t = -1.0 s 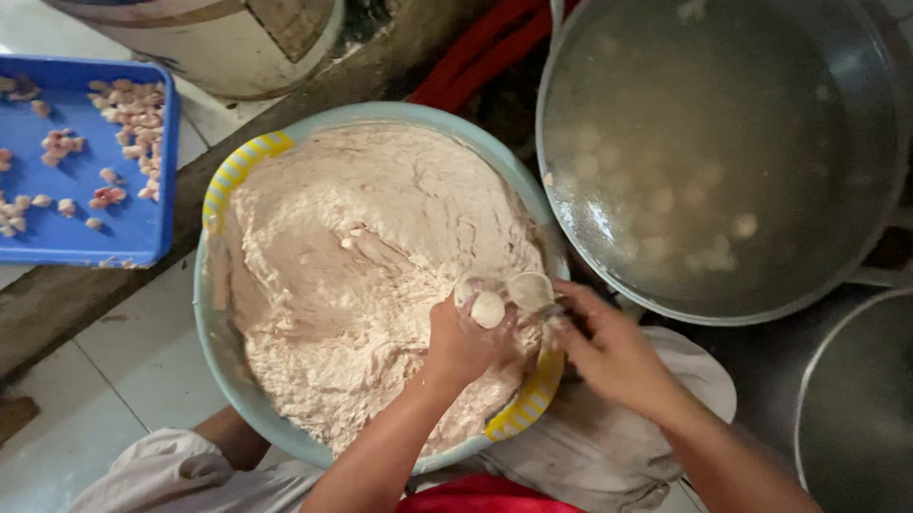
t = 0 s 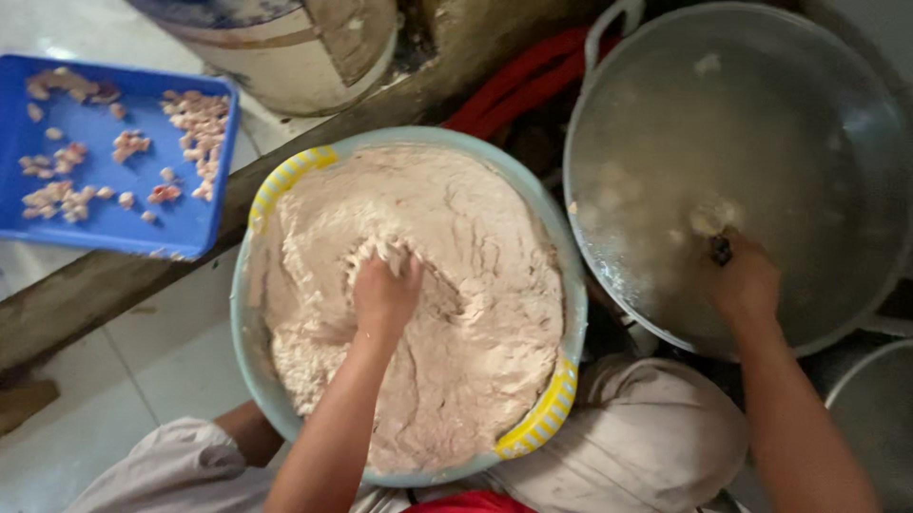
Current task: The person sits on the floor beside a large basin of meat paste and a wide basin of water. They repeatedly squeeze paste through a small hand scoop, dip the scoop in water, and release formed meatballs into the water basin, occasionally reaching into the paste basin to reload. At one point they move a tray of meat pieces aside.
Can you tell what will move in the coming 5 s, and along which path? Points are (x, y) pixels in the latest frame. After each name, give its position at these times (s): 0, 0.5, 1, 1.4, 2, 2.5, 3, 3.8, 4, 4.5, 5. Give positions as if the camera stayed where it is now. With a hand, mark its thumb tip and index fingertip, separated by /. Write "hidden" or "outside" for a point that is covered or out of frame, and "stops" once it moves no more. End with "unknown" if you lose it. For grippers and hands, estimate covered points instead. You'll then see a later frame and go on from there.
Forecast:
small metal scoop with black handle: (718, 237) (613, 291) (541, 355) (679, 262) (547, 359) (673, 283) (717, 290) (557, 365) (575, 348) (705, 275) (616, 313)
pale meatball: hidden (506, 322) (524, 341) (671, 246) hidden hidden hidden hidden hidden hidden hidden
pale meatball: hidden hidden hidden hidden hidden hidden (525, 341) (539, 354) (560, 339) hidden hidden
left hand: (433, 251)/(404, 254) (528, 322)/(516, 303) (533, 348)/(507, 332) (522, 359)/(494, 354) (546, 362)/(528, 350) (524, 405)/(515, 376) (553, 348)/(535, 330) (548, 366)/(533, 350) (540, 365)/(516, 333) (478, 289)/(461, 313) (545, 338)/(537, 328)
right hand: (696, 235)/(725, 209) (620, 315)/(616, 310) (556, 370)/(539, 335) (666, 270)/(669, 257) (560, 379)/(553, 337) (667, 290)/(676, 281) (709, 304)/(722, 283) (567, 381)/(557, 335) (590, 362)/(578, 326) (692, 295)/(702, 256) (618, 341)/(625, 320)

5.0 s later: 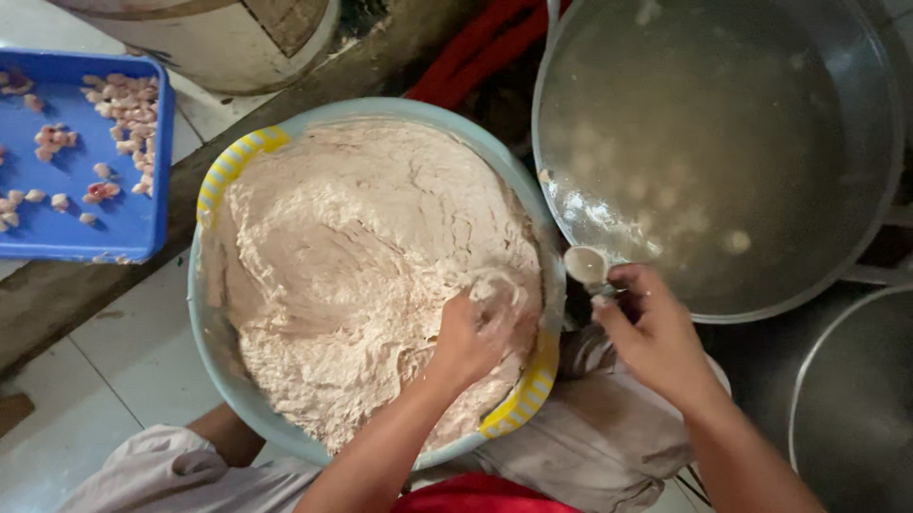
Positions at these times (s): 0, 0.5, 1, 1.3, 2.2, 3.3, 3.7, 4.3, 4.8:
small metal scoop with black handle: (595, 276) (537, 328) (626, 188) (658, 154) (533, 287) (541, 300) (620, 206) (552, 285) (547, 266)
pale meatball: hidden (517, 320) (622, 164) hidden hidden hidden hidden hidden hidden
pale meatball: hidden hidden hidden hidden hidden (521, 290) (606, 190) hidden hidden
pale meatball: hidden hidden hidden hidden hidden hidden hidden (509, 297) (528, 258)
left hand: (523, 308)/(515, 298) (529, 333)/(511, 319) (447, 257)/(421, 273) (437, 196)/(403, 199) (519, 290)/(500, 277) (531, 303)/(516, 292) (522, 315)/(503, 298) (528, 294)/(520, 274) (462, 275)/(445, 269)
right hand: (598, 305)/(604, 283) (546, 342)/(534, 309) (624, 183)/(610, 170) (648, 148)/(658, 113) (545, 300)/(533, 266) (553, 312)/(541, 278) (608, 218)/(613, 179) (565, 303)/(562, 263) (548, 277)/(538, 245)

